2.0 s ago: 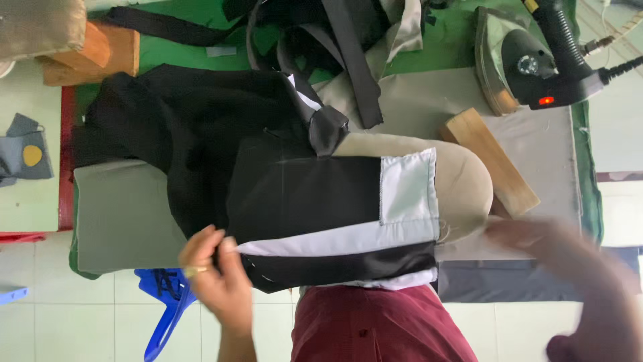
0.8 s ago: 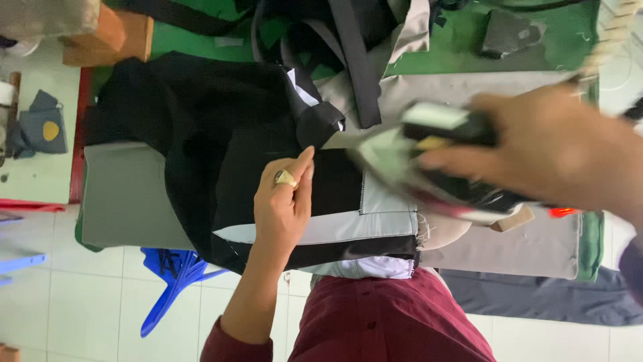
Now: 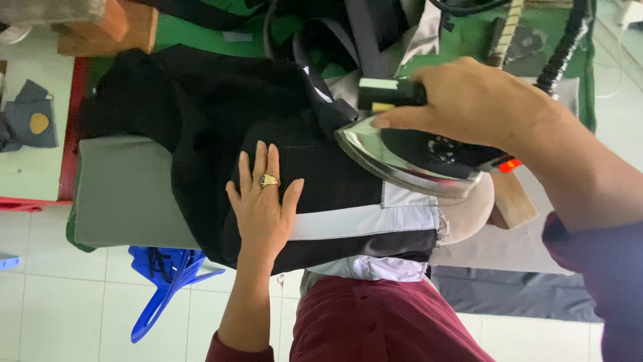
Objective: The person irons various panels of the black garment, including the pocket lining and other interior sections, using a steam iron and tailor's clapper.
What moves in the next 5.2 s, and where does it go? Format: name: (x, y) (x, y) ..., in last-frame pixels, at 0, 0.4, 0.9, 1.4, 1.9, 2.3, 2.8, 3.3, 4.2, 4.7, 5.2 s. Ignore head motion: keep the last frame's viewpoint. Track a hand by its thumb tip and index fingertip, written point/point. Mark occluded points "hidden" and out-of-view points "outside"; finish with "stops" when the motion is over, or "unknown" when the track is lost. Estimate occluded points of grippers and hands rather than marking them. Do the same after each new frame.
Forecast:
black garment with white pocket lining: (251, 156) (251, 156) (251, 156) (251, 156) (251, 156) (251, 156) (266, 167) (244, 180) (193, 174) (205, 188) (213, 167)
steam iron: (422, 146) (448, 152) (471, 177) (462, 212) outside (555, 74) (517, 90) stops
left hand: (298, 187)/(272, 152) (298, 185)/(276, 154) (298, 185)/(276, 154) (302, 192)/(277, 159) (301, 187)/(278, 154) (296, 187)/(274, 157) (238, 172)/(235, 175) (199, 160)/(172, 199) (258, 101)/(257, 106) (257, 229)/(260, 222) (267, 252)/(236, 244)
right hand: (373, 125)/(440, 121) (461, 105)/(398, 99) (410, 111)/(487, 155) (438, 243)/(478, 231) (555, 125)/(587, 147) (530, 36)/(557, 68) (517, 149)/(511, 159) (369, 314)/(424, 310) (353, 175)/(350, 160) (322, 232)/(297, 194) (291, 103)/(315, 122)

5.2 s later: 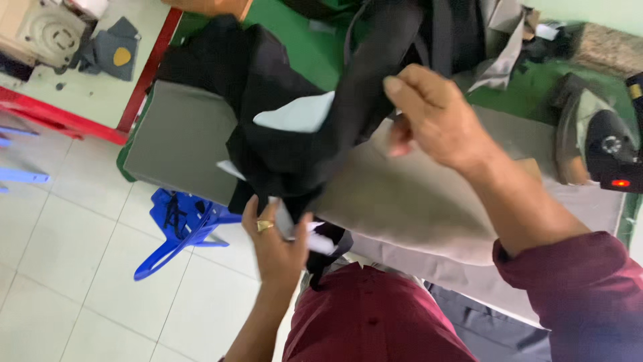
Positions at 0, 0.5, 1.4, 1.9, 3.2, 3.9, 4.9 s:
black garment with white pocket lining: (291, 131) (277, 54) (328, 139) (348, 140) (361, 150) stops
left hand: (308, 225)/(282, 209) (278, 128)/(289, 100) (366, 171)/(369, 161) (371, 188)/(359, 159) (392, 215)/(394, 211) (372, 169)/(365, 135) (434, 235)/(445, 222)
right hand: (387, 90)/(402, 113) (477, 92)/(543, 49) (474, 136)/(474, 154) (537, 158)/(550, 151) (495, 259)/(481, 255) (468, 230)/(480, 228) (472, 223)/(490, 218)

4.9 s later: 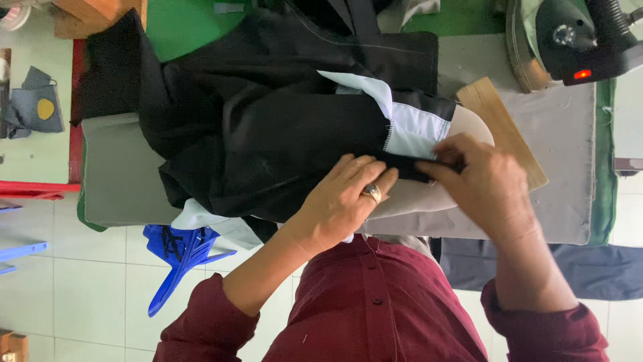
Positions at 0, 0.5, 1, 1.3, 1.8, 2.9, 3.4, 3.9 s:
left hand: (385, 195)/(390, 179) (388, 152)/(389, 152) (349, 87)/(344, 95) (343, 118)/(347, 106) (342, 96)/(330, 100) (371, 179)/(371, 164) (385, 218)/(383, 181) (405, 231)/(408, 180)
right hand: (425, 168)/(444, 155) (386, 216)/(399, 168) (382, 217)/(396, 171) (383, 217)/(395, 170) (382, 216)/(396, 169) (394, 164)/(395, 139) (417, 220)/(435, 181) (408, 220)/(420, 186)

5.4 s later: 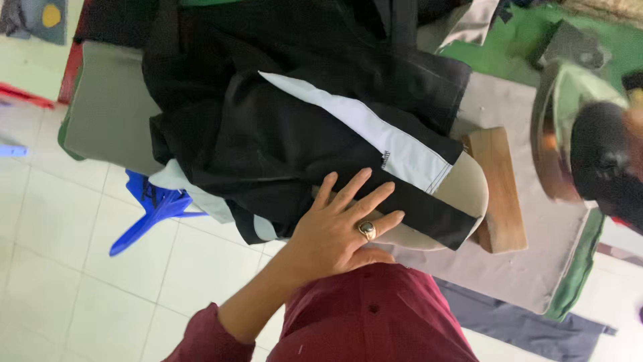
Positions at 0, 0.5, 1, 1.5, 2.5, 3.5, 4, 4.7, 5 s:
black garment with white pocket lining: (296, 131) (296, 131) (296, 131) (283, 124) (288, 128) (295, 126) (294, 129) (288, 127) (286, 121)
steam iron: (593, 141) (442, 235) (378, 215) (353, 202) (404, 223) (354, 207) (410, 222) (513, 289) (546, 260)
left hand: (395, 268)/(401, 222) (354, 245)/(353, 224) (266, 198)/(261, 166) (287, 263)/(279, 264) (262, 181)/(251, 141) (228, 129)/(227, 117) (229, 133)/(229, 124) (217, 132)/(229, 135) (209, 126)/(228, 146)
right hand: (613, 111)/(618, 151) (432, 244)/(475, 242) (352, 213)/(409, 230) (310, 181)/(382, 195) (382, 237)/(430, 223) (313, 210)/(376, 214) (385, 217)/(440, 233) (512, 279)/(522, 283) (571, 263)/(558, 247)

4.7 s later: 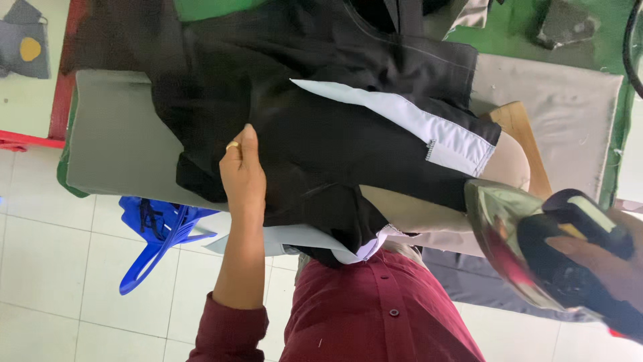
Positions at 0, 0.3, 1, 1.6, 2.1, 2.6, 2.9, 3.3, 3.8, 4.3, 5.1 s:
steam iron: (551, 249) (574, 219) (439, 193) (465, 193) (469, 209) (419, 194) (412, 182) (477, 202) (575, 222) outside (592, 56)
wooden tailor's clapper: (522, 149) (522, 149) (522, 149) (522, 149) (522, 149) (522, 149) (522, 149) (522, 149) (522, 149) (522, 149) (542, 133)
left hand: (248, 137)/(254, 140) (243, 131)/(258, 151) (245, 131)/(254, 134) (248, 137)/(262, 160) (242, 130)/(251, 165) (246, 145)/(243, 125) (234, 141)/(256, 128) (224, 179)/(226, 152) (265, 158)/(253, 130) (274, 150)/(254, 125) (272, 148)/(256, 125)
right hand: (550, 240)/(558, 243) (601, 216)/(583, 203) (417, 199)/(480, 198) (450, 182)/(496, 176) (466, 241)/(497, 205) (390, 186)/(454, 194) (361, 160)/(431, 170) (453, 197)/(506, 204) (565, 232)/(588, 223) outside (512, 167)/(536, 114)

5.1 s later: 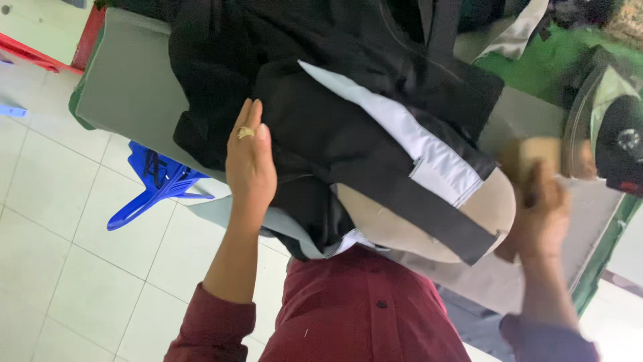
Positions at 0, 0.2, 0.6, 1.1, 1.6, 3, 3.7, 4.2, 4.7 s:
black garment with white pocket lining: (321, 121) (321, 121) (321, 121) (321, 121) (314, 112) (303, 121) stops
steam iron: (608, 126) (608, 126) (608, 126) (608, 126) (608, 126) (608, 126) (608, 126) (622, 133) hidden
wooden tailor's clapper: (532, 191) (597, 222) (343, 199) (541, 236) (540, 228) stops
left hand: (261, 134)/(257, 107) (262, 134)/(258, 106) (258, 139)/(257, 112) (272, 136)/(255, 111) (251, 108)/(254, 109) (231, 84)/(227, 79) (317, 162)/(311, 113) (317, 157)/(304, 108) (313, 153)/(302, 103)
right hand: (506, 215)/(545, 168) (592, 209)/(598, 201) (328, 214)/(323, 177) (530, 223)/(564, 197) (424, 230)/(427, 224) (384, 210)/(428, 157) (382, 195)/(431, 140) (619, 116)/(608, 137) unknown

